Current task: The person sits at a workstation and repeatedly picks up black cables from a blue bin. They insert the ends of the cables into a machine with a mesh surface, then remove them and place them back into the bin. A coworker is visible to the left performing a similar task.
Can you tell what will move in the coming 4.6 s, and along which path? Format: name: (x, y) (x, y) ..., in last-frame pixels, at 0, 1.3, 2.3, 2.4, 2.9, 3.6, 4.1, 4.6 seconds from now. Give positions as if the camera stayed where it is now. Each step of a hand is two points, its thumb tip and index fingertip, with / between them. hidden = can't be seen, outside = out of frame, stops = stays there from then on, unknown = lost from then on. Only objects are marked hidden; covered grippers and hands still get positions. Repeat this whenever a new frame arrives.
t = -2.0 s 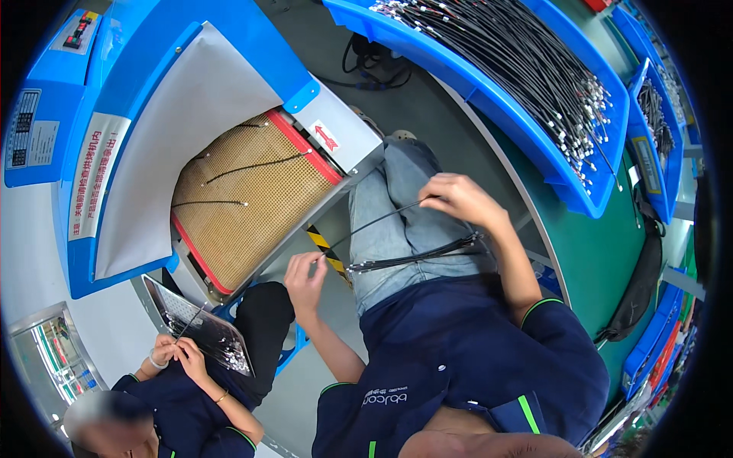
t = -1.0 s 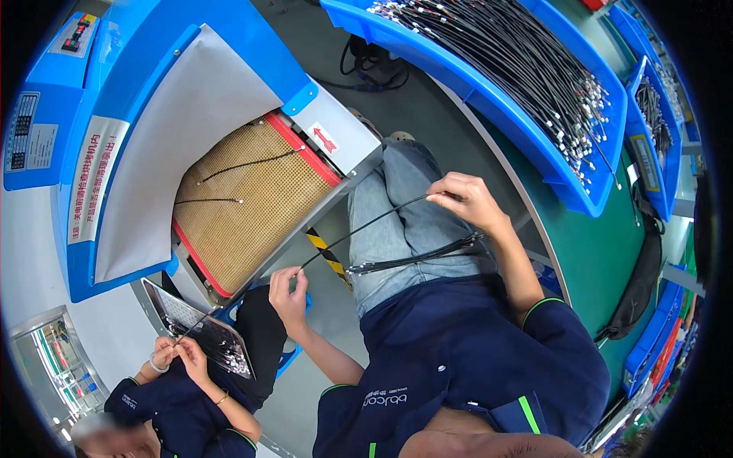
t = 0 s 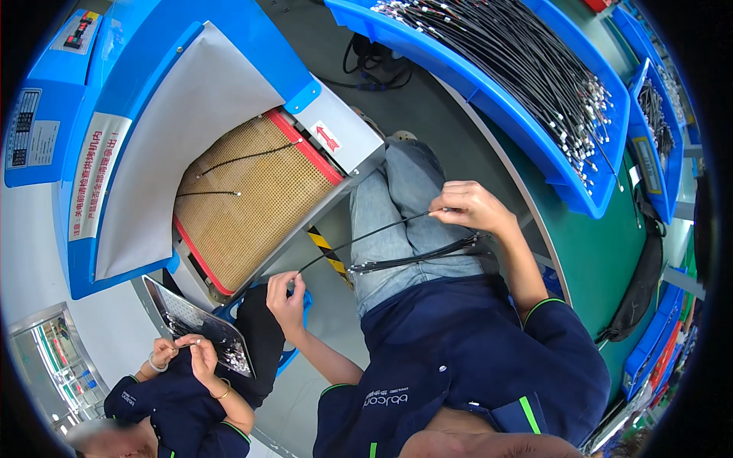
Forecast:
black cable with white connectors: (362, 237) (258, 191) (252, 172) stops
black cable with white connectors: hidden hidden hidden hidden (412, 244) (402, 217) stops
left hand: (297, 276)/(293, 273) (227, 209)/(224, 206) (375, 263)/(373, 254) (372, 264)/(370, 255) (365, 266)/(363, 257) (358, 247)/(353, 244) stops
right hand: (436, 216)/(436, 210) (333, 181)/(331, 174) (416, 262)/(415, 253) (417, 258)/(416, 252) (415, 247)/(414, 241) (389, 231)/(387, 224) stops

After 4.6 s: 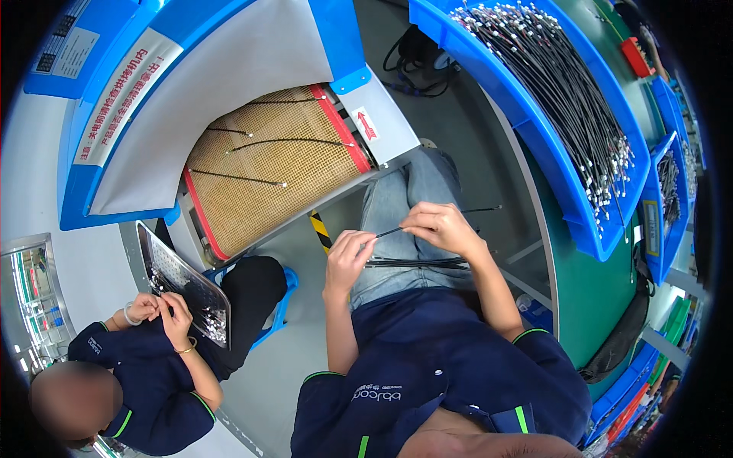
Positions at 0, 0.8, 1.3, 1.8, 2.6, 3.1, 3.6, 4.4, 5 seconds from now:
black cable with white connectors: (424, 220) (413, 214) (381, 214) (382, 216) (353, 196) (294, 153) (295, 148) (285, 131) (285, 131)
small bundle of black cables: (417, 263) (417, 263) (417, 263) (417, 263) (417, 263) (417, 263) (417, 263) (410, 260) (443, 253)
left hand: (374, 240)/(371, 236) (343, 241)/(341, 237) (308, 247)/(304, 245) (307, 249)/(303, 247) (283, 218)/(278, 215) (241, 161)/(239, 158) (242, 151)/(236, 144) (395, 258)/(393, 239) (397, 238)/(390, 227)
right hand: (407, 231)/(405, 225) (426, 217)/(426, 211) (447, 206)/(447, 199) (447, 207)/(449, 203) (427, 197)/(430, 192) (364, 170)/(366, 164) (370, 170)/(372, 161) (420, 267)/(417, 254) (461, 256)/(451, 258)

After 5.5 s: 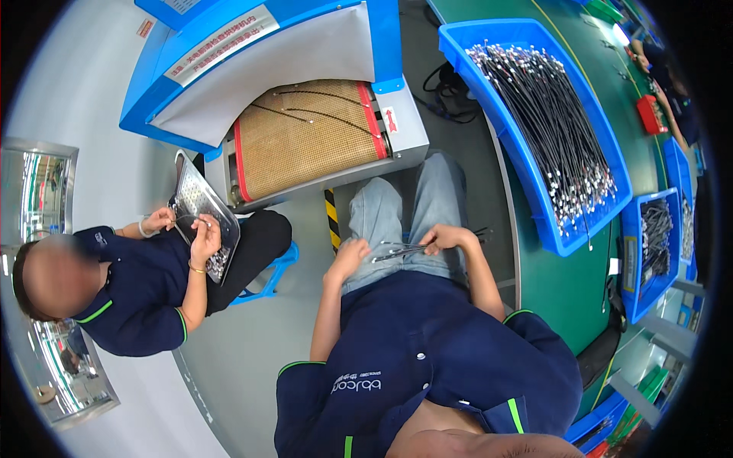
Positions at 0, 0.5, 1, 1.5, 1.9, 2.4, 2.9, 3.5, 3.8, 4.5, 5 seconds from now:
small bundle of black cables: (419, 247) (415, 247) (455, 140) (535, 117) hidden hidden hidden hidden hidden hidden hidden
black cable with white connectors: hidden hidden hidden hidden (530, 130) (477, 130) (427, 195) (418, 201) stops
left hand: (368, 251)/(364, 250) (366, 251)/(361, 237) (364, 247)/(360, 233) (362, 246)/(359, 233) (362, 246)/(359, 234) (347, 211)/(343, 195) (357, 212)/(359, 203) (365, 215)/(365, 204) (362, 216)/(359, 207) (365, 217)/(362, 208) (363, 220)/(363, 212)
right hand: (425, 254)/(418, 250) (408, 255)/(409, 251) (459, 161)/(460, 143) (524, 115)/(529, 107) (526, 130)/(534, 129) (495, 144)/(484, 127) (404, 204)/(400, 194) (387, 211)/(385, 204) stops

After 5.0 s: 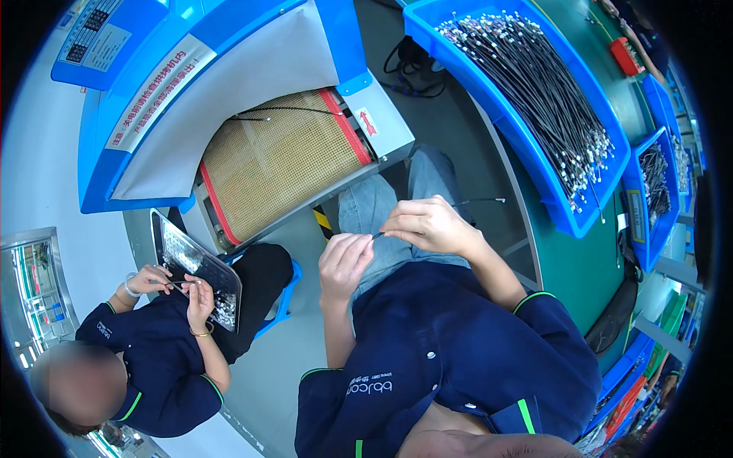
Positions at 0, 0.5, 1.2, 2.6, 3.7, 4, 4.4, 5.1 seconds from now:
black cable with white connectors: (421, 213) (417, 221) (410, 219) (367, 213) (358, 211) (320, 157) (298, 138) (299, 131)
left hand: (368, 242)/(368, 236) (357, 254)/(356, 248) (344, 255)/(345, 249) (288, 266)/(284, 264) (282, 246)/(280, 244) (262, 178)/(260, 174) (255, 149)/(252, 147) (247, 147)/(241, 134)
right hand: (392, 236)/(387, 228) (435, 401)/(398, 415) (459, 409)/(427, 425) (438, 195)/(435, 186) (432, 200)/(436, 194) (395, 165)/(398, 160) (359, 157)/(362, 152) (390, 143)/(389, 130)

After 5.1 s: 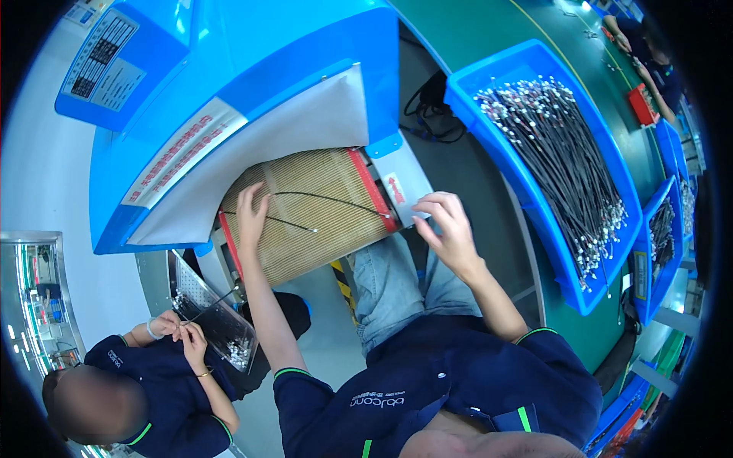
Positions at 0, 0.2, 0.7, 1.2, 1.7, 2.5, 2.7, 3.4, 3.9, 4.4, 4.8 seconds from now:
thick bundle of black cables: hidden hidden hidden (556, 162) (577, 147) (685, 220) (681, 208) (448, 291) (426, 304) (430, 307) (431, 306)
left hand: (267, 199)/(261, 186) (296, 235)/(292, 224) (405, 310)/(406, 300) (408, 301)/(409, 295) (407, 299)/(408, 295) (406, 298)/(408, 294) (406, 298)/(408, 293) (437, 290)/(454, 286) (422, 312)/(430, 307) (381, 295)/(385, 290) (377, 291)/(375, 278)
right hand: (419, 220)/(420, 208) (513, 205)/(519, 192) (541, 190)/(552, 175) (524, 154)/(542, 144) (560, 131)/(564, 144) (684, 201)/(687, 188) (684, 205)/(684, 191) (428, 288)/(429, 275) (425, 307)/(424, 291) (427, 294)/(427, 290) (431, 286)/(430, 283)

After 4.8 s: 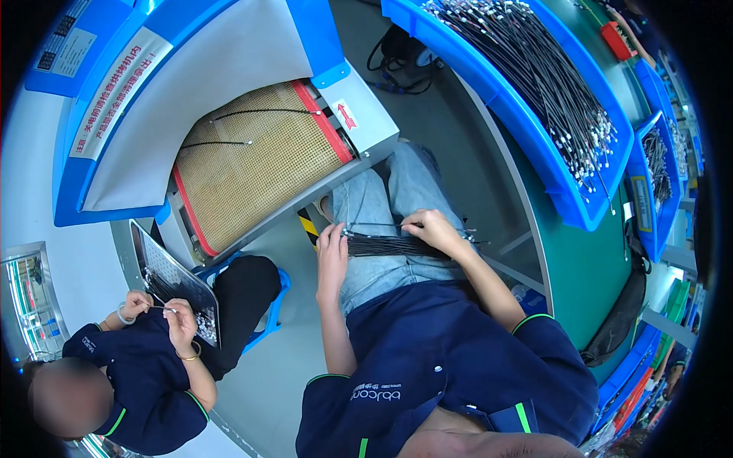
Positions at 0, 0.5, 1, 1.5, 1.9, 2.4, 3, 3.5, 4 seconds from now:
black cable with white connectors: (409, 224) (410, 216) (416, 214) (416, 215) (413, 217) (406, 216) (363, 221) (357, 225) (356, 225)
left hand: (345, 238)/(342, 224) (353, 240)/(352, 230) (369, 237)/(368, 227) (361, 241)/(355, 231) (361, 240)/(359, 235) (342, 245)/(341, 240) (294, 265)/(291, 262) (286, 267)/(283, 265) (285, 266)/(281, 265)
right hand: (405, 228)/(404, 225) (408, 222)/(404, 216) (401, 230)/(393, 222) (404, 230)/(398, 223) (401, 234)/(396, 226) (419, 221)/(414, 210) (432, 205)/(428, 196) (431, 203)/(432, 195) (432, 209)/(432, 201)

